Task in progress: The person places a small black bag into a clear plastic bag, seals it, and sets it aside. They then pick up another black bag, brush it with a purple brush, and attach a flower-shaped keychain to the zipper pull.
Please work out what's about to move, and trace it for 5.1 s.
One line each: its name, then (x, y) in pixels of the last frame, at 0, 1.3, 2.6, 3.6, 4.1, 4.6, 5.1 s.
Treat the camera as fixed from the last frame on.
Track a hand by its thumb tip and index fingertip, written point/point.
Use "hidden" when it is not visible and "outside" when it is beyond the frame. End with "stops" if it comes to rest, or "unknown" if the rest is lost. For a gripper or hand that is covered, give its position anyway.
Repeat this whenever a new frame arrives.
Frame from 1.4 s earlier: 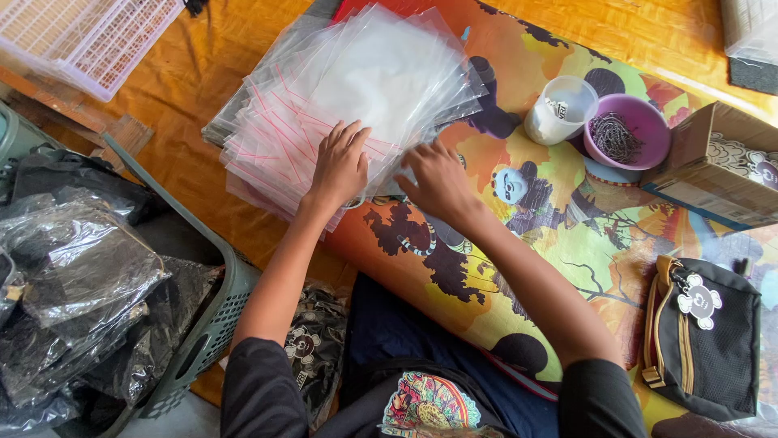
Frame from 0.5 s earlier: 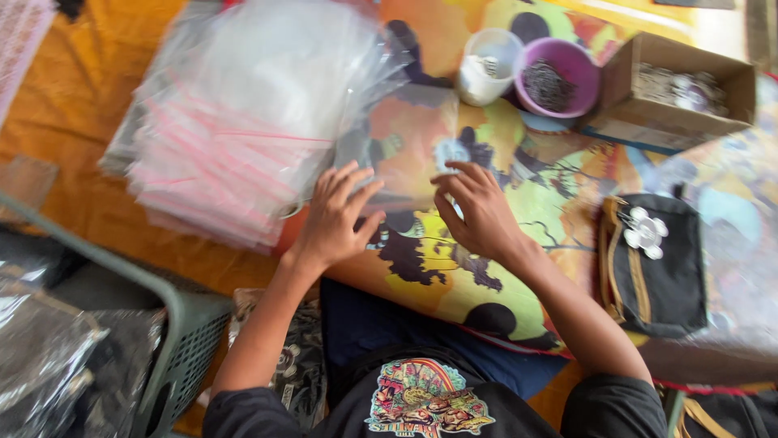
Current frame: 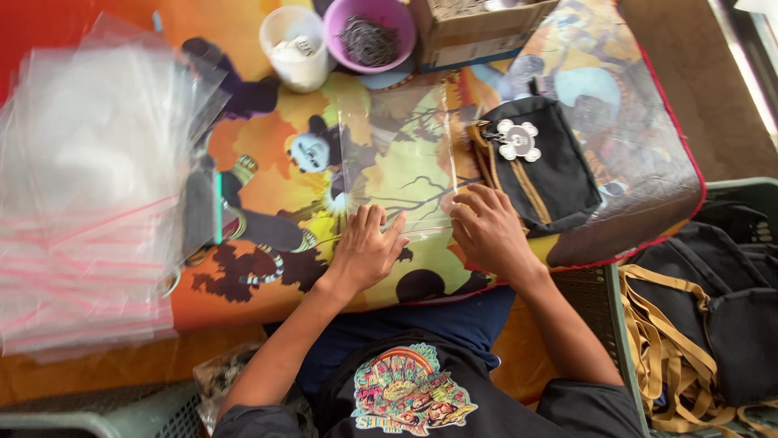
clear plastic zip bag: (396, 158) (407, 152) (414, 160) (414, 160) (397, 155) (402, 152) (410, 145)
small black pouch with tan zipper and tag: (537, 164) (537, 164) (505, 174) (398, 215) (459, 214) (457, 243) (452, 262)
left hand: (407, 238)/(404, 214) (381, 233)/(382, 224) (490, 176)/(466, 156) (409, 224)/(397, 204) (403, 235)/(400, 226) (401, 228)/(396, 232) (398, 208)/(398, 215)
right hand: (454, 222)/(455, 217) (471, 211)/(472, 205) (558, 211)/(585, 204) (403, 285)/(415, 228) (493, 248)/(487, 225) (503, 276)/(495, 256) (499, 285)/(486, 268)

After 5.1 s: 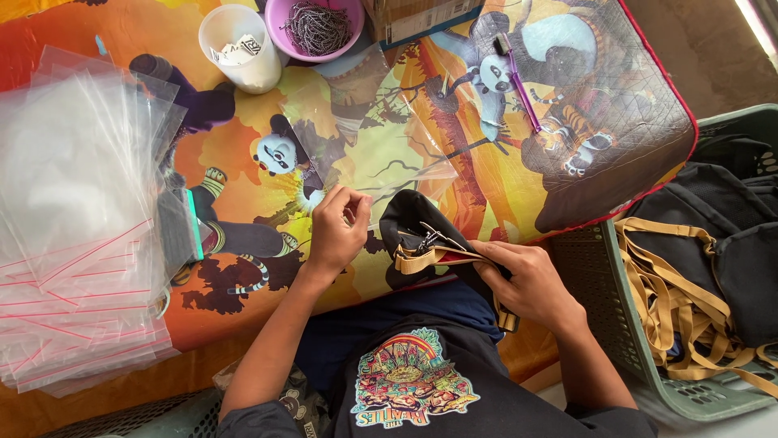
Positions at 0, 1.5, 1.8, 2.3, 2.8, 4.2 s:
clear plastic zip bag: (363, 131) (356, 142) (352, 143) (356, 145) (365, 150) (364, 150)
small black pouch with tan zipper and tag: (434, 243) (389, 190) (382, 182) (362, 159) (366, 151) (363, 144)
left hand: (367, 198)/(368, 205) (419, 280)/(378, 217) (394, 259)/(371, 220) (378, 241)/(355, 224) (368, 228)/(343, 209) (381, 207)/(367, 163)
right hand: (478, 262)/(463, 247) (445, 192)/(436, 173) (423, 232)/(425, 171) (422, 218)/(425, 198) (430, 215)/(423, 175) (376, 204)/(383, 158)

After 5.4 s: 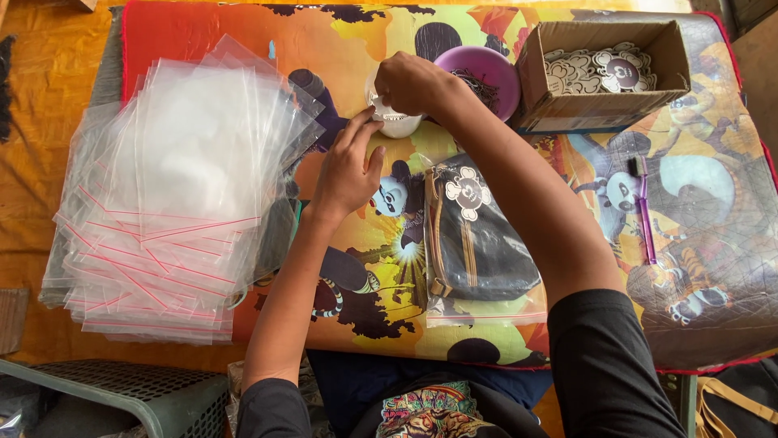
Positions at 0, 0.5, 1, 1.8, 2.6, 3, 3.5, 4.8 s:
white NAWRI label: hidden hidden (542, 355) (497, 253) stops
left hand: (382, 147)/(382, 124) (455, 272)/(461, 241) (482, 320)/(481, 309) (488, 343)/(485, 323) (464, 335)/(469, 313) (464, 338)/(471, 317) (470, 333)/(493, 302) (496, 254)/(494, 252)
right hand: (394, 98)/(398, 108) (469, 126)/(473, 128) (553, 393)/(556, 366) (466, 329)/(501, 278) (456, 263)/(451, 232) (513, 295)/(509, 288) (563, 317)/(555, 313) (550, 320)/(550, 320)

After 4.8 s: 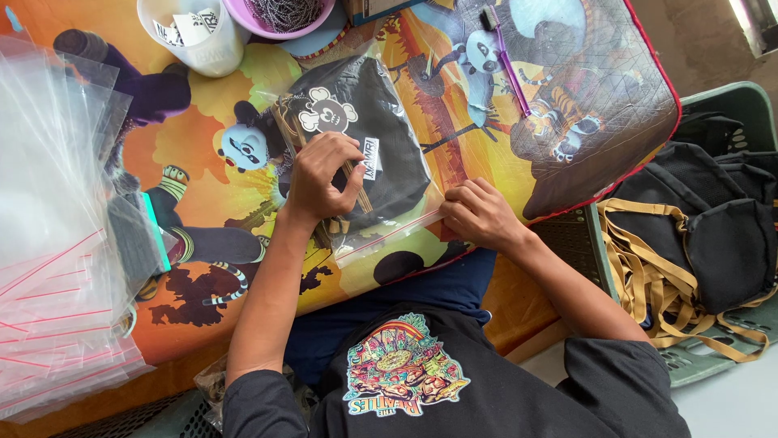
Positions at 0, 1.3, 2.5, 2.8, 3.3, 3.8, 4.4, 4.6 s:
right hand: (444, 207)/(444, 207) (438, 206)/(439, 209) (426, 211)/(429, 209) (422, 211)/(427, 215) (418, 213)/(422, 219) (413, 215)/(416, 220) (403, 222)/(408, 222) (402, 221)/(405, 225)

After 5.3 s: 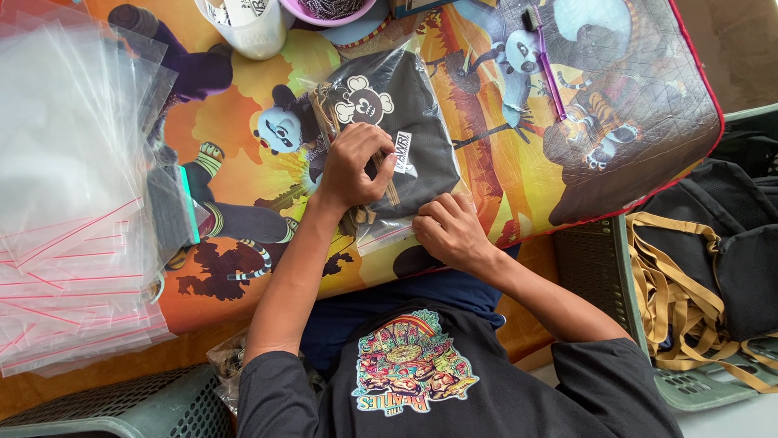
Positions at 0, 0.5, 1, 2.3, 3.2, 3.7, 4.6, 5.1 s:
clear plastic zip bag: (384, 144) (383, 144) (386, 145) (383, 146) (383, 145) (381, 144) (390, 172) (453, 156)
small black pouch with tan zipper and tag: (383, 135) (382, 136) (385, 136) (381, 138) (381, 137) (380, 135) (389, 165) (463, 152)
white NAWRI label: (401, 152) (401, 151) (401, 152) (398, 153) (399, 153) (398, 153) (397, 174) (458, 174)
left hand: (397, 152)/(390, 156) (395, 152)/(390, 155) (396, 153)/(390, 156) (391, 152)/(389, 156) (392, 152)/(390, 155) (391, 153)/(389, 156) (396, 247)/(408, 229) (448, 217)/(464, 183)
right hand: (417, 219)/(418, 222) (411, 223)/(414, 223) (405, 223)/(407, 226) (392, 230)/(392, 230) (380, 234)/(383, 234) (378, 236)/(378, 236) (390, 96)/(411, 71) (512, 117)/(532, 104)

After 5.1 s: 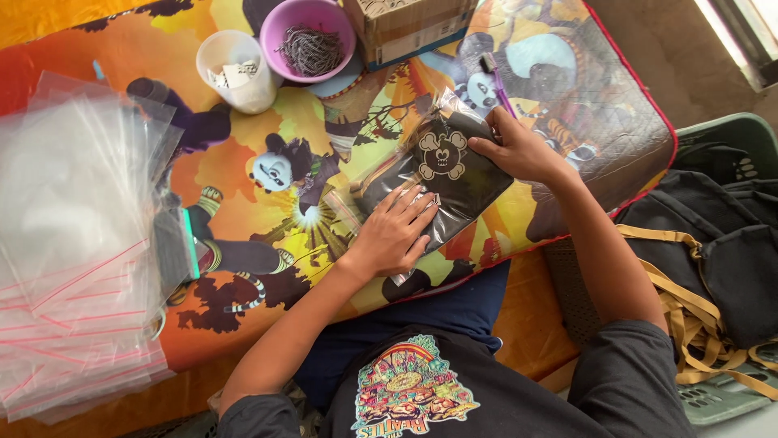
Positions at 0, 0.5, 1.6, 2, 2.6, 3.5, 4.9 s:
clear plastic zip bag: (425, 183) (414, 191) (396, 199) (406, 200) stops
small black pouch with tan zipper and tag: (434, 179) (419, 188) (400, 196) (410, 197) stops
left hand: (427, 238)/(438, 206) (433, 247)/(441, 238) (395, 185)/(413, 151) (398, 187)/(414, 153) (396, 177)/(419, 145) (395, 175)/(420, 148) (396, 181)/(418, 152)
right hand: (473, 145)/(491, 133) (441, 188)/(427, 172) (392, 218)/(408, 169) (392, 218)/(408, 173) (392, 218)/(410, 171) (392, 219)/(410, 172) (397, 221)/(409, 179)

